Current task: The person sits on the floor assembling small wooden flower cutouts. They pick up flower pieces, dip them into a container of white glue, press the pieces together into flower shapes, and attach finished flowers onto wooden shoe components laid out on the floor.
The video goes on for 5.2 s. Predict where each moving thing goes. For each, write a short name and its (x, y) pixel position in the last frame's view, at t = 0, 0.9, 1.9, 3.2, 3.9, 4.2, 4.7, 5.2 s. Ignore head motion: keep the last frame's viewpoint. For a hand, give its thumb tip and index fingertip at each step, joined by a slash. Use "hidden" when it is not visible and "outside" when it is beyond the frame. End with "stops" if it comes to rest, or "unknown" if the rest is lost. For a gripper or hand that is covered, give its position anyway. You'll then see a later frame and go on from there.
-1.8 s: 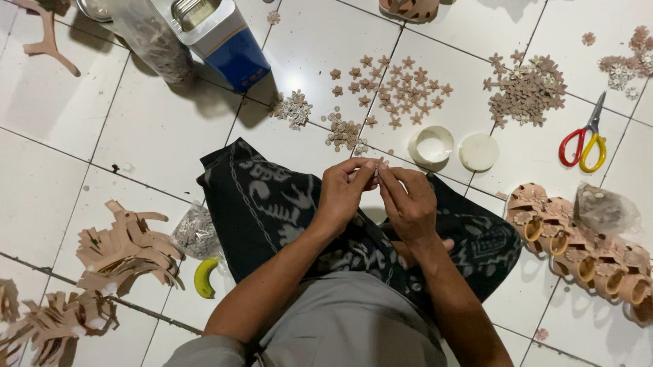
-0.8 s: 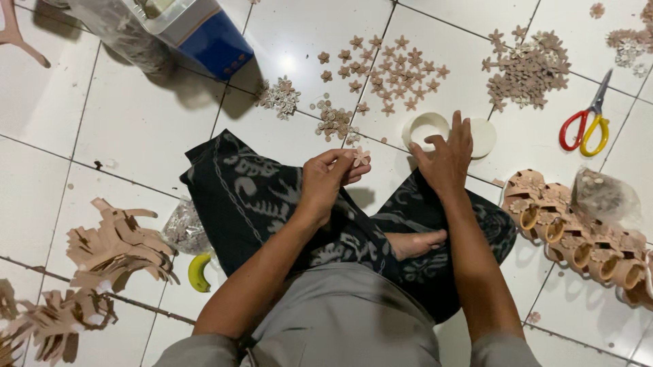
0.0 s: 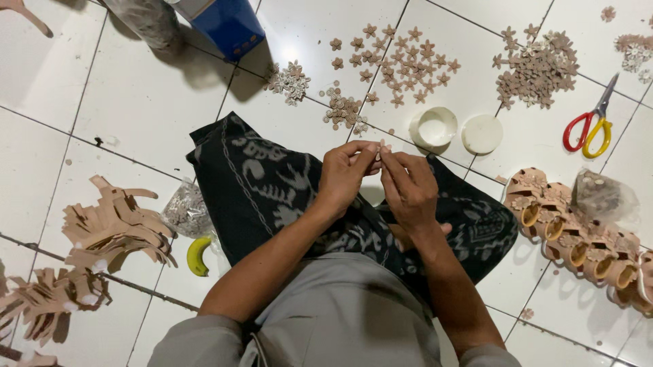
small tan flower cutout: (383, 148) (353, 151) (391, 157) (399, 166) (396, 176) (403, 177) (393, 187) (392, 184)
left hand: (373, 147)/(382, 149) (342, 146)/(352, 150) (380, 149)/(391, 149) (391, 161)/(403, 163) (376, 159)/(398, 169) (391, 169)/(400, 171) (390, 182)/(390, 178) (379, 173)/(388, 179)
right hand: (384, 166)/(384, 149) (390, 131)/(391, 109) (411, 162)/(438, 136) (401, 173)/(428, 154) (403, 172)/(428, 145) (420, 173)/(429, 152) (400, 184)/(416, 158) (404, 180)/(421, 154)

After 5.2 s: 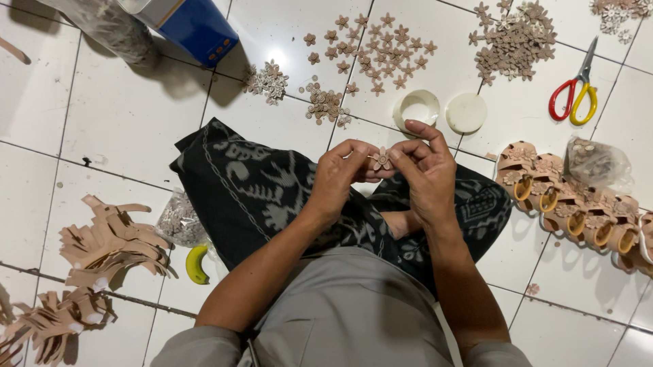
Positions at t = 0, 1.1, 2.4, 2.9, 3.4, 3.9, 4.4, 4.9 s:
small tan flower cutout: (381, 159) (386, 161) (376, 120) (363, 72) (357, 73) stops
left hand: (366, 149)/(377, 156) (381, 165)/(383, 160) (366, 157)/(352, 128) (336, 158)/(334, 147) (336, 147)/(336, 155) (315, 129)/(320, 134) (265, 85)/(281, 101) (281, 81)/(270, 80)
right hand: (393, 154)/(408, 126) (394, 157)/(413, 130) (387, 120)/(404, 98) (360, 62)/(367, 48) (373, 88)/(376, 73) (345, 106)/(348, 90) (336, 115)/(346, 92) (354, 115)/(362, 96)

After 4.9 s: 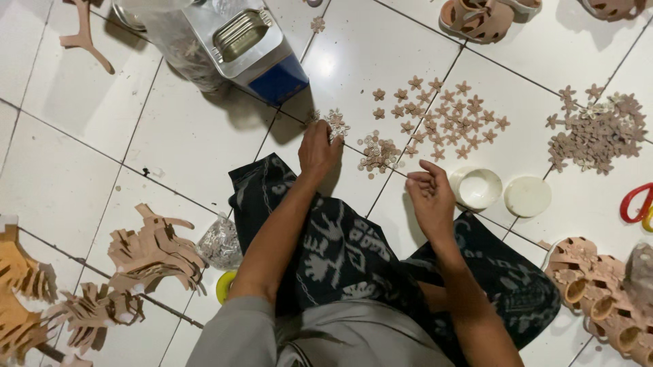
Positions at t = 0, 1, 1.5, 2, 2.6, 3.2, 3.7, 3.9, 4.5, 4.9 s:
small tan flower cutout: hidden (394, 211) (388, 205) (393, 206) (416, 213) (428, 221) (420, 215) (414, 212) (410, 211) (418, 217)
left hand: (341, 132)/(331, 129) (394, 202)/(395, 201) (385, 197)/(387, 196) (389, 200)/(393, 200) (408, 207)/(415, 209) (420, 214)/(428, 214) (412, 210)/(418, 212) (405, 207)/(411, 211) (401, 206)/(408, 208) (408, 210)/(417, 210)
right hand: (409, 179)/(421, 160) (407, 207)/(421, 183) (453, 187)/(472, 174) (480, 187)/(479, 188) (476, 241)/(480, 225) (430, 241)/(432, 229) (438, 237)/(455, 230) (466, 195)/(487, 180) (457, 203)/(472, 203) (423, 239)/(425, 223)

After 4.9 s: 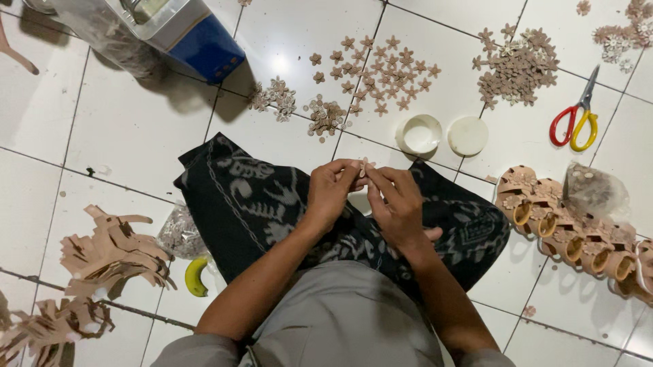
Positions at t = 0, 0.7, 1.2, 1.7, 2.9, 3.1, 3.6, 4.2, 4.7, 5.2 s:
small tan flower cutout: (365, 166) (362, 167) (325, 157) (317, 156) (364, 160) (363, 162) (367, 168) (361, 179) (353, 182) (366, 186)
left hand: (357, 163)/(366, 164) (353, 162)/(362, 165) (313, 154)/(324, 155) (304, 152)/(317, 155) (353, 157)/(364, 156) (355, 158)/(366, 157) (356, 162)/(368, 165) (352, 171)/(359, 173) (349, 177)/(354, 177) (353, 177)/(363, 183)
right hand: (371, 184)/(368, 166) (376, 184)/(382, 172) (342, 180)/(337, 149) (353, 127)/(357, 96) (378, 168)/(398, 145) (375, 169)/(394, 145) (378, 175)/(398, 153) (374, 175)/(385, 149) (358, 183)/(373, 153) (376, 182)/(387, 154)

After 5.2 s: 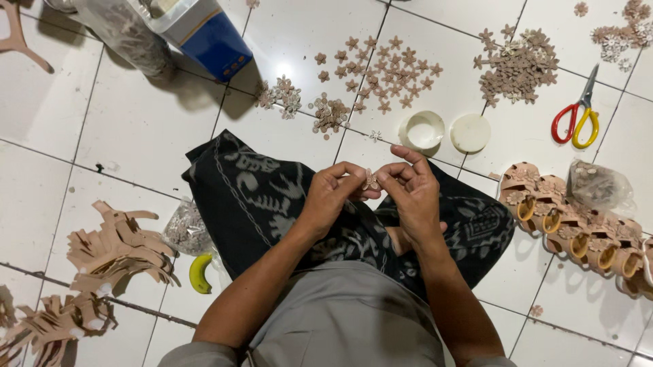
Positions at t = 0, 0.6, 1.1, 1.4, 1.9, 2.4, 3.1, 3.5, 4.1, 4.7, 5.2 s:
small tan flower cutout: (371, 180) (375, 180) (378, 118) (376, 64) hidden hidden hidden hidden hidden hidden hidden
small tan flower cutout: (375, 136) (375, 136) (375, 136) (375, 136) (375, 136) (374, 135) (372, 134) (352, 146) (360, 169) (346, 156) (351, 156)
left hand: (359, 171)/(368, 177) (371, 178)/(372, 181) (358, 158)/(353, 147) (335, 155)/(335, 147) (334, 141)/(335, 144) (308, 136)/(310, 136) (329, 112)/(328, 117) (346, 145)/(348, 134) (359, 158)/(360, 161) (340, 151)/(344, 149) (344, 149)/(350, 153)
right hand: (382, 175)/(392, 148) (383, 176)/(391, 151) (386, 110)/(402, 90) (375, 49)/(388, 31) (382, 102)/(388, 81) (342, 120)/(350, 90) (365, 139)/(383, 108) (354, 148)/(364, 124) (390, 151)/(400, 135) (401, 138)/(416, 124) (408, 146)/(422, 142)

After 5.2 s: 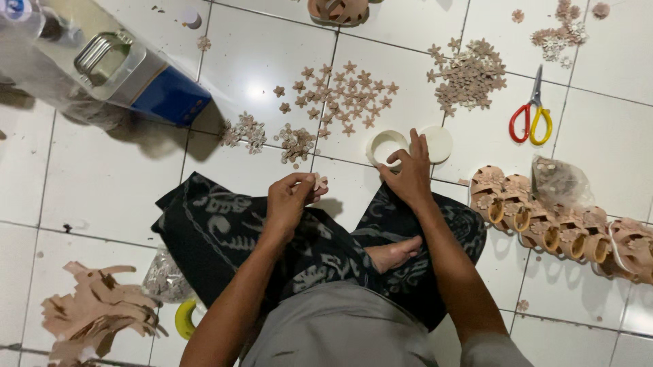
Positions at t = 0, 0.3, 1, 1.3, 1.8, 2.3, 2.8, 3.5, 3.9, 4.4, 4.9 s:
small tan flower cutout: (319, 181) (327, 181) (333, 181) (333, 182) (329, 180) (280, 177) (305, 174) (331, 186) stops
left hand: (311, 175)/(319, 177) (317, 175)/(325, 176) (326, 178)/(336, 177) (327, 179)/(335, 180) (320, 176)/(329, 175) (267, 174)/(279, 172) (293, 171)/(304, 170) (324, 180)/(335, 179) (326, 182)/(337, 181) (326, 184)/(338, 183) (307, 179)/(337, 183)
right hand: (374, 162)/(387, 157) (372, 180)/(373, 168) (341, 197)/(334, 184) (340, 198)/(336, 186) (352, 191)/(357, 175) (311, 148)/(311, 120) (334, 157)/(344, 139) (343, 189)/(358, 161) (343, 193)/(357, 170) (337, 199)/(347, 175) (344, 187)/(355, 157)

